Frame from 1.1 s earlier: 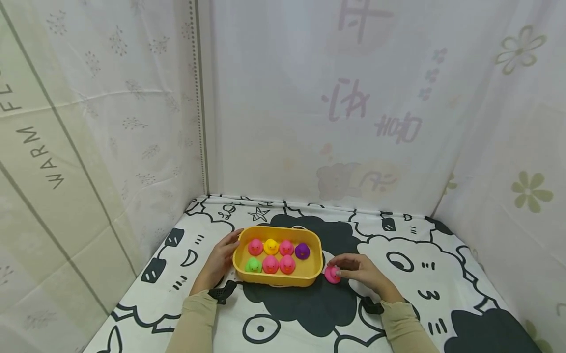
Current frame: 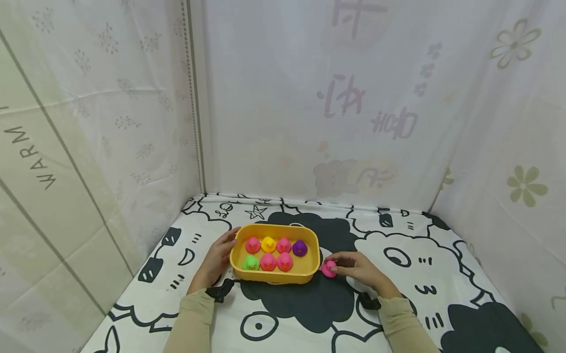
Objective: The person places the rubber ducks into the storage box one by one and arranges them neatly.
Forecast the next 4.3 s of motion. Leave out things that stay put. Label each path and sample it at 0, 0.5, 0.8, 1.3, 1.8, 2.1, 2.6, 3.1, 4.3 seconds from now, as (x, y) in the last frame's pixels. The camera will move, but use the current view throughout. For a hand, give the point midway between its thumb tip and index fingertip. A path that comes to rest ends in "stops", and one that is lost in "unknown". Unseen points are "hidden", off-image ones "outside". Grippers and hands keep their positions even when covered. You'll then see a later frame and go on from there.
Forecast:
pink rubber duck: (329, 269) (329, 267) (329, 266) (330, 264) (330, 257) (327, 252) (319, 249) (302, 258) (300, 267)
right hand: (323, 267) (324, 265) (324, 263) (326, 261) (326, 255) (323, 250) (315, 248) (297, 257) (291, 269)

